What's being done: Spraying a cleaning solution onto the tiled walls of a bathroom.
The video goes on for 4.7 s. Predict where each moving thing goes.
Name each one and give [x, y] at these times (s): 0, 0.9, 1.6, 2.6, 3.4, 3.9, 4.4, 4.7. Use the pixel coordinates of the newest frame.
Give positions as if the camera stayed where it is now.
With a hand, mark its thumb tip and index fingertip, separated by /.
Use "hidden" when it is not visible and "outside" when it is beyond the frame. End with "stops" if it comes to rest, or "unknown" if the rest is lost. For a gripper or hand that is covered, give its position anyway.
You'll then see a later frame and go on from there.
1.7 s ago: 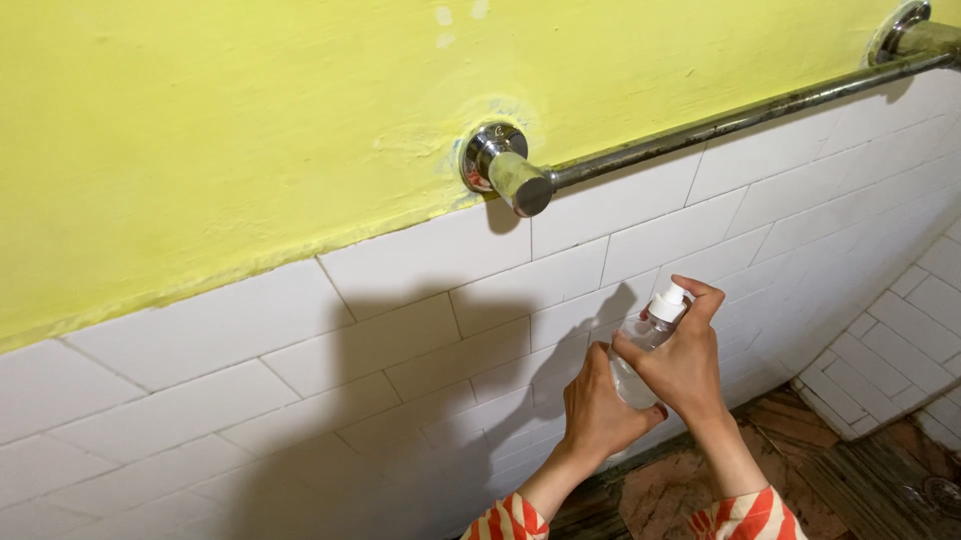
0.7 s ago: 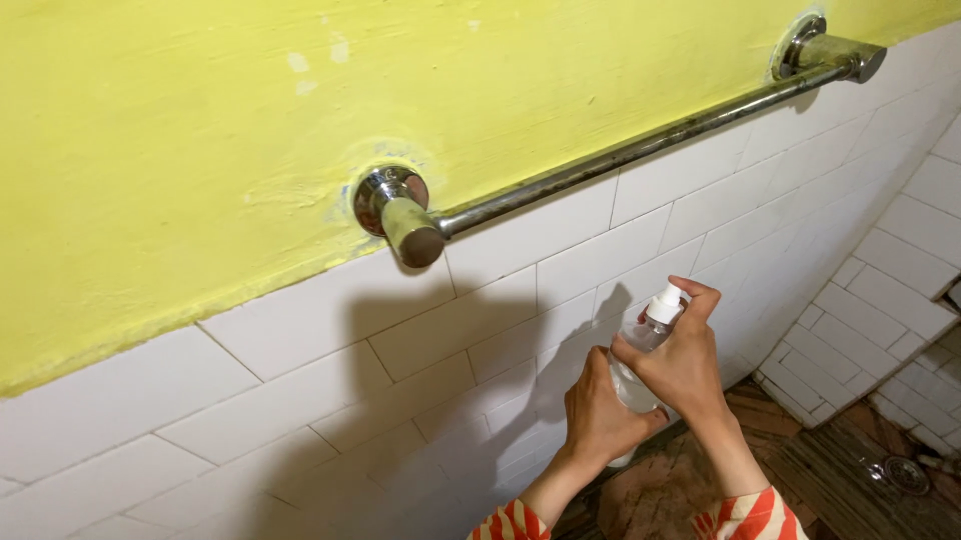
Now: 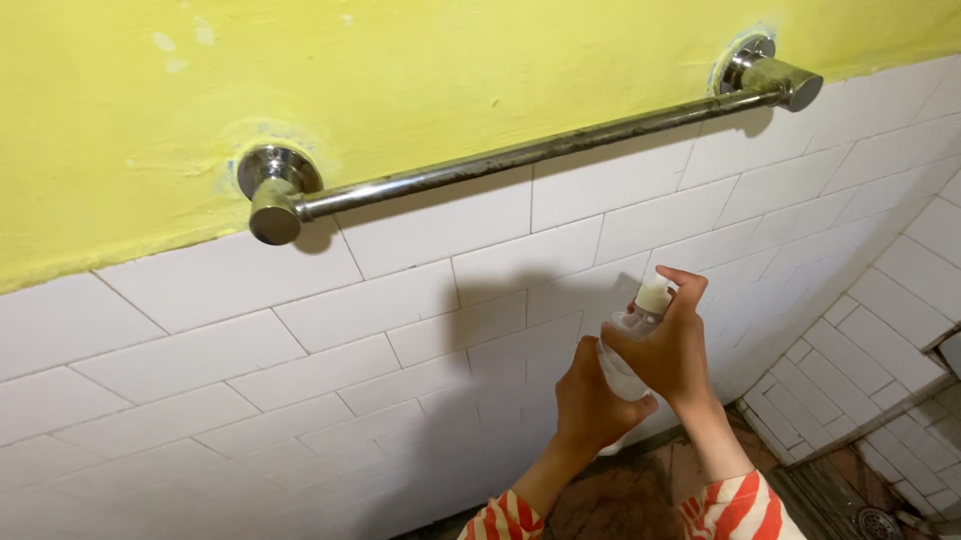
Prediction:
clear spray bottle with white nozzle: [628, 357] [660, 346] [688, 312] [781, 289] [851, 296] [874, 277] [888, 252] [886, 250]
left hand: [654, 398]/[611, 346] [684, 387]/[640, 333] [704, 355]/[670, 301] [799, 327]/[751, 289] [874, 331]/[820, 294] [899, 315]/[836, 277] [898, 293]/[855, 247] [898, 293]/[856, 247]
right hand: [606, 326]/[664, 275] [640, 313]/[699, 268] [673, 278]/[738, 241] [763, 256]/[822, 209] [832, 265]/[897, 219] [855, 247]/[924, 201] [876, 222]/[947, 186] [873, 221]/[943, 183]

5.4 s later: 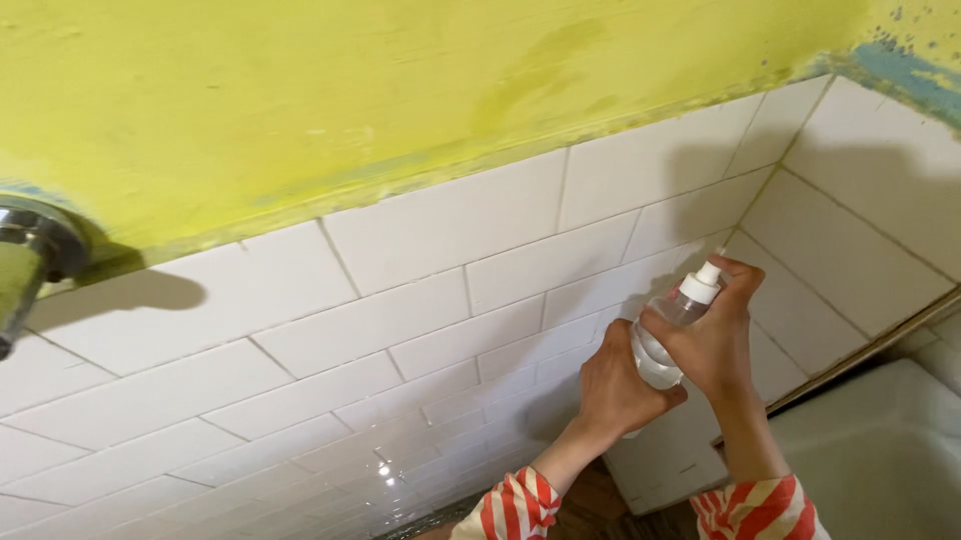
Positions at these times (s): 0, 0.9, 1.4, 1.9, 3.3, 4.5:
clear spray bottle with white nozzle: [662, 345] [763, 322] [799, 365] [836, 401] [774, 416] [762, 391]
left hand: [683, 396]/[637, 336] [783, 376]/[736, 308] [813, 423]/[771, 351] [842, 463]/[799, 384] [768, 468]/[740, 395] [764, 447]/[732, 383]
right hand: [645, 310]/[717, 261] [748, 285]/[834, 238] [784, 326]/[891, 292] [824, 353]/[943, 328] [872, 369]/[818, 370] [841, 332]/[795, 334]

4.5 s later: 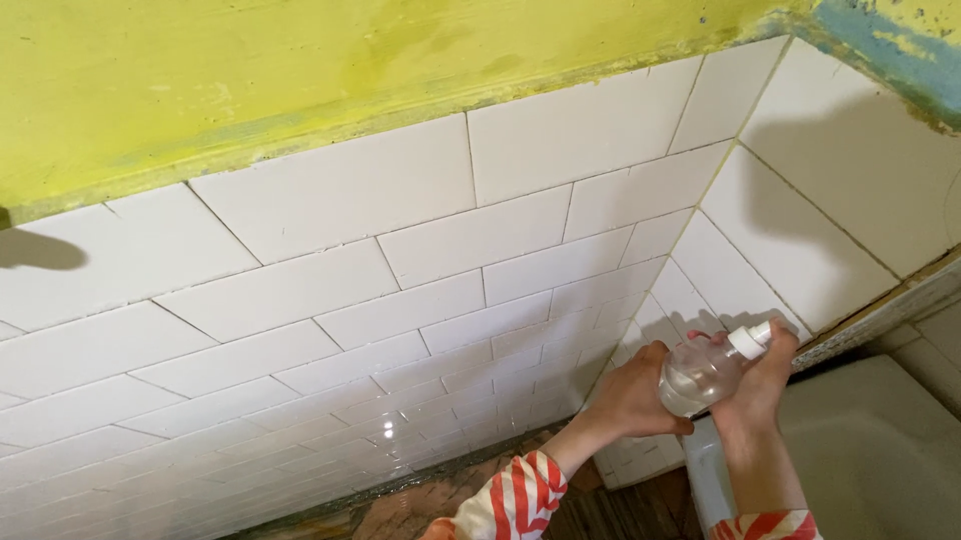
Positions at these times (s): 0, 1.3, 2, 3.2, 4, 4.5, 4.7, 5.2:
clear spray bottle with white nozzle: [694, 380] [681, 344] [688, 381] [644, 391] [600, 404] [636, 361] [653, 344] [659, 339]
left hand: [686, 435]/[669, 369] [676, 396]/[655, 334] [677, 434]/[661, 366] [642, 446]/[616, 377] [602, 455]/[576, 386] [660, 415]/[607, 353] [679, 396]/[626, 344] [678, 381]/[628, 326]
right hand: [778, 324]/[736, 323] [754, 280]/[716, 284] [777, 337]/[726, 335] [719, 341]/[709, 334] [574, 380]/[673, 326] [605, 337]/[700, 271] [626, 317]/[701, 261] [638, 312]/[699, 261]

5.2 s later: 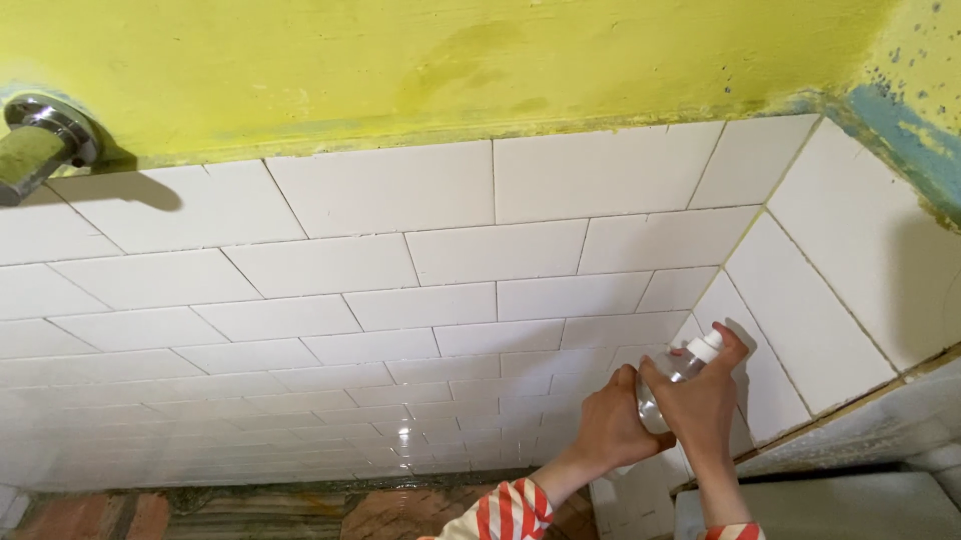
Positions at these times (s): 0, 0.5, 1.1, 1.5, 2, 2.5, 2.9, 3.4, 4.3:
clear spray bottle with white nozzle: [662, 395] [654, 395] [651, 404] [665, 405] [638, 387] [594, 396] [579, 397] [544, 390] [526, 401]
left hand: [674, 442]/[636, 376] [669, 443]/[628, 388] [667, 454]/[624, 399] [679, 458]/[635, 399] [656, 437]/[609, 384] [615, 441]/[570, 396] [601, 441]/[557, 396] [558, 411]/[532, 375] [503, 327]/[527, 356]
right hand: [643, 362]/[716, 325] [635, 367]/[702, 327] [632, 378]/[692, 339] [649, 374]/[719, 342] [617, 361]/[682, 318] [572, 370]/[625, 324] [555, 369]/[607, 325] [542, 417]/[565, 356] [505, 436]/[534, 394]

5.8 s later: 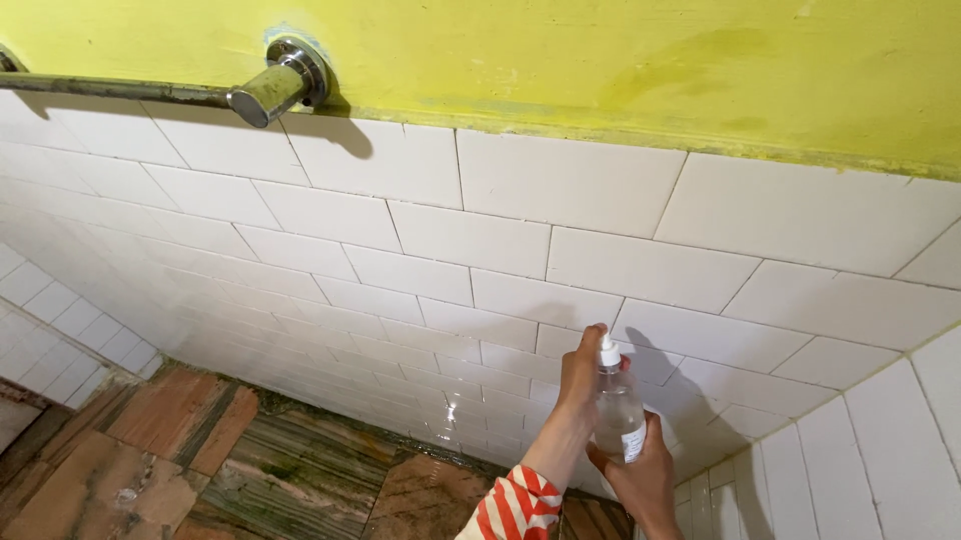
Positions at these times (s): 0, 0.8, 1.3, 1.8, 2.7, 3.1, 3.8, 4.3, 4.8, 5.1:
clear spray bottle with white nozzle: [617, 408] [563, 396] [541, 383] [527, 379] [472, 375] [469, 376] [453, 356] [442, 352] [431, 348] [409, 341]
left hand: [600, 326]/[618, 350] [527, 320]/[551, 338] [508, 305]/[528, 323] [495, 301]/[515, 324] [453, 298]/[470, 321] [450, 300]/[468, 323] [416, 286]/[439, 302] [405, 284]/[428, 299] [393, 280]/[420, 296] [373, 273]/[398, 289]
right hand: [590, 446]/[630, 414] [545, 436]/[577, 402] [521, 423]/[559, 390] [509, 421]/[548, 389] [447, 410]/[490, 381] [447, 413]/[491, 385] [438, 397]/[472, 361] [428, 394]/[458, 355] [416, 388]/[447, 348] [393, 379]/[425, 340]

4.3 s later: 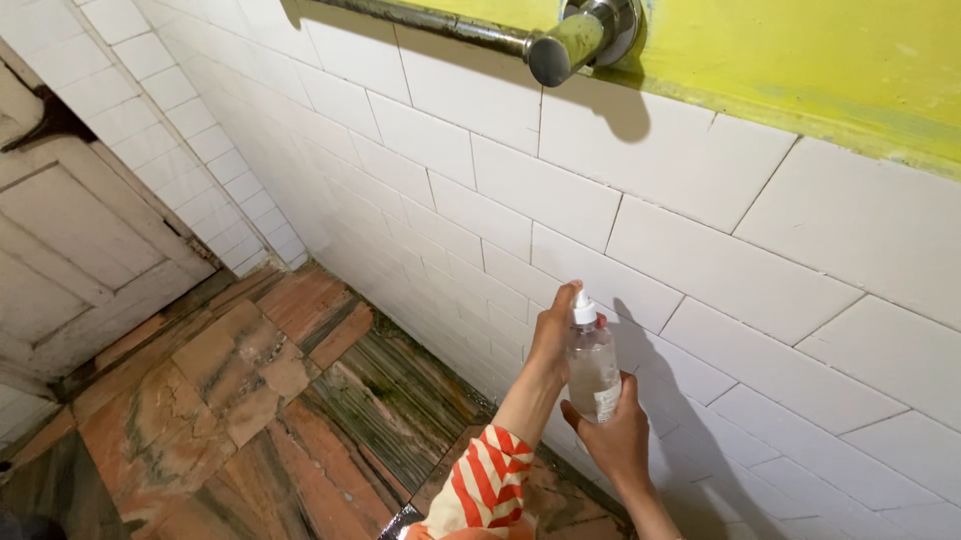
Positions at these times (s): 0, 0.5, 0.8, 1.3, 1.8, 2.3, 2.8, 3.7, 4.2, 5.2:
clear spray bottle with white nozzle: [593, 368] [582, 360] [561, 344] [534, 327] [506, 311] [493, 320] [479, 320] [476, 302] [476, 294] [452, 299]
left hand: [575, 282]/[594, 306] [565, 275]/[586, 300] [545, 260]/[565, 284] [524, 244]/[543, 275] [503, 234]/[520, 264] [505, 251]/[515, 279] [485, 304]/[493, 278] [503, 323]/[489, 290] [491, 317]/[469, 284] [458, 337]/[446, 322]
right hand: [564, 404]/[606, 374] [553, 394]/[596, 363] [532, 375]/[575, 346] [505, 356]/[554, 333] [476, 338]/[524, 321] [462, 344]/[510, 334] [457, 346]/[505, 320] [469, 249]/[498, 218] [453, 276]/[509, 229] [447, 263]/[502, 232]

